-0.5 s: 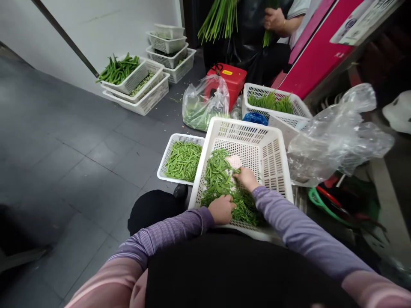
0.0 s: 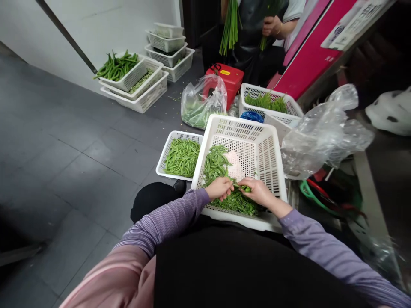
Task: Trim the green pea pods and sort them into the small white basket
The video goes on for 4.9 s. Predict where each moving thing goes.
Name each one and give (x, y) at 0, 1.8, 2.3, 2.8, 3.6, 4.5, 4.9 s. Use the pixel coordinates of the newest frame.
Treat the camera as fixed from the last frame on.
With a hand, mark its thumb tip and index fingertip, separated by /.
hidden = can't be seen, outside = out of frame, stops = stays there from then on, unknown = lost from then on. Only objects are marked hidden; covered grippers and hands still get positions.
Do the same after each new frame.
handful of green pea pods: (244, 187) hidden (245, 190) (259, 213) (251, 189) (242, 189) (248, 192)
left hand: (232, 184)/(233, 190) (223, 200)/(221, 198) (235, 191)/(233, 193) (224, 185)/(224, 184) (237, 193)/(232, 203) (233, 193)/(229, 194) (235, 188)/(234, 194)

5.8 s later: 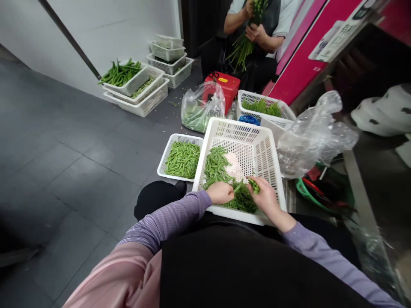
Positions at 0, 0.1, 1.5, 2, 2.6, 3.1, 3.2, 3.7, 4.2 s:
handful of green pea pods: (254, 186) (250, 197) hidden hidden hidden hidden hidden hidden hidden
handful of green pea pods: hidden hidden hidden hidden (247, 183) (242, 191) (245, 193) hidden hidden
left hand: (234, 194)/(231, 199) (232, 197)/(229, 200) (227, 205)/(226, 209) (223, 201)/(221, 202) (243, 187)/(240, 190) (233, 183)/(231, 183) (226, 174)/(225, 177) (239, 201)/(235, 203) (229, 202)/(235, 197)
right hand: (246, 188)/(242, 183) (246, 192)/(239, 186) (207, 132)/(207, 133) (223, 182)/(225, 179) (244, 177)/(248, 180) (237, 185)/(238, 187) (238, 187)/(238, 188) (243, 200)/(246, 207) (245, 156)/(243, 157)

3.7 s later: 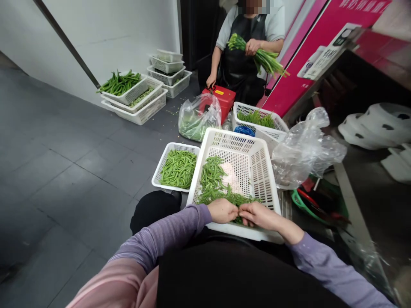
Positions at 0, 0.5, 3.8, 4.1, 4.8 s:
handful of green pea pods: hidden hidden hidden (242, 215) (261, 195)
left hand: (236, 213)/(232, 216) (226, 214)/(232, 208) unknown
right hand: (240, 213)/(243, 220) (241, 166)/(240, 167) unknown

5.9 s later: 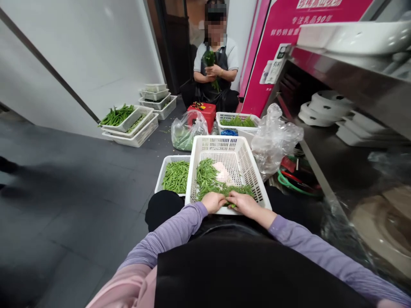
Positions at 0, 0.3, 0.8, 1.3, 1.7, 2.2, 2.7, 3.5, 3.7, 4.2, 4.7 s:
handful of green pea pods: (231, 204) (228, 191) (232, 190) (235, 189) (234, 197) (240, 194) (231, 195) (220, 189) (218, 187) (236, 197) (232, 192)
left hand: (226, 202)/(223, 204) (217, 185)/(218, 190) (221, 203)/(222, 205) (227, 190)/(227, 193) (224, 196)/(223, 198) (225, 193)/(225, 193) (221, 188)/(225, 196) (221, 213)/(220, 215) (219, 206)/(218, 209) (226, 195)/(228, 198) (225, 198)/(223, 201)
right hand: (230, 205)/(227, 200) (221, 187)/(225, 191) (220, 183)/(220, 182) (229, 184)/(231, 185) (226, 190)/(229, 192) (234, 193)/(234, 198) (223, 188)/(224, 193) (207, 196)/(205, 198) (216, 191)/(216, 190) (227, 189)/(228, 192) (225, 191)/(224, 189)

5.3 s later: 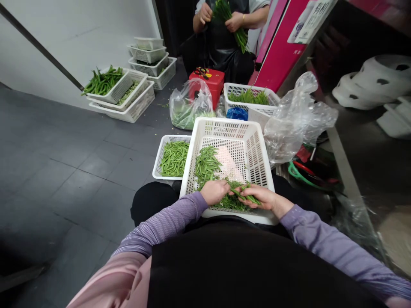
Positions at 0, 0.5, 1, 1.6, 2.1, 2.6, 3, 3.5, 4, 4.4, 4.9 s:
handful of green pea pods: (250, 198) (244, 167) (240, 175) (235, 186) (243, 181) (233, 195) (224, 169) (230, 175) (230, 189) (238, 190) (237, 203)
left hand: (229, 193)/(228, 192) (224, 203)/(222, 206) (217, 195)/(214, 197) (225, 185)/(225, 189) (225, 193)/(226, 189) (228, 195)/(225, 200) (223, 206)/(225, 201) (217, 187)/(214, 186) (224, 193)/(223, 196) (215, 187)/(218, 178) (232, 206)/(228, 212)
right hand: (240, 195)/(232, 194) (238, 161)/(239, 164) (224, 182)/(222, 183) (230, 188)/(228, 182) (234, 182)/(236, 179) (232, 196)/(230, 196) (222, 172)/(223, 171) (221, 170)/(220, 173) (222, 183)/(222, 183) (231, 187)/(229, 188) (236, 213)/(236, 210)

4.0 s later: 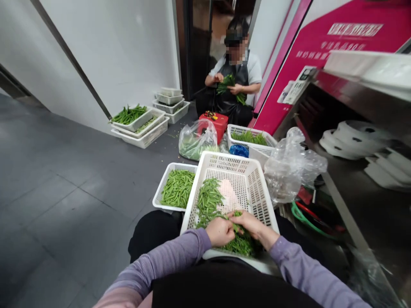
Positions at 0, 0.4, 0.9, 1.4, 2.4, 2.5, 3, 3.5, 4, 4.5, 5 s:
handful of green pea pods: (237, 225) (245, 227) (244, 242) (224, 209) (243, 229) (244, 231) (252, 217) (241, 224) (220, 202) (235, 215) (239, 227)
left hand: (230, 229)/(229, 232) (221, 221)/(224, 212) (238, 245)/(234, 252) (228, 244)/(231, 240) (232, 230)/(230, 230) (226, 221)/(223, 222) (227, 226)/(225, 227) (229, 222)/(231, 230) (232, 246)/(233, 245) (226, 224)/(224, 226) (230, 223)/(228, 224)
right hand: (229, 217)/(228, 218) (238, 223)/(235, 224) (244, 255)/(243, 251) (224, 211)/(224, 209) (233, 221)/(236, 222) (234, 225)/(238, 224) (249, 223)/(249, 219) (231, 225)/(234, 226) (218, 206)/(217, 203) (224, 210)/(226, 211) (229, 217)/(235, 218)

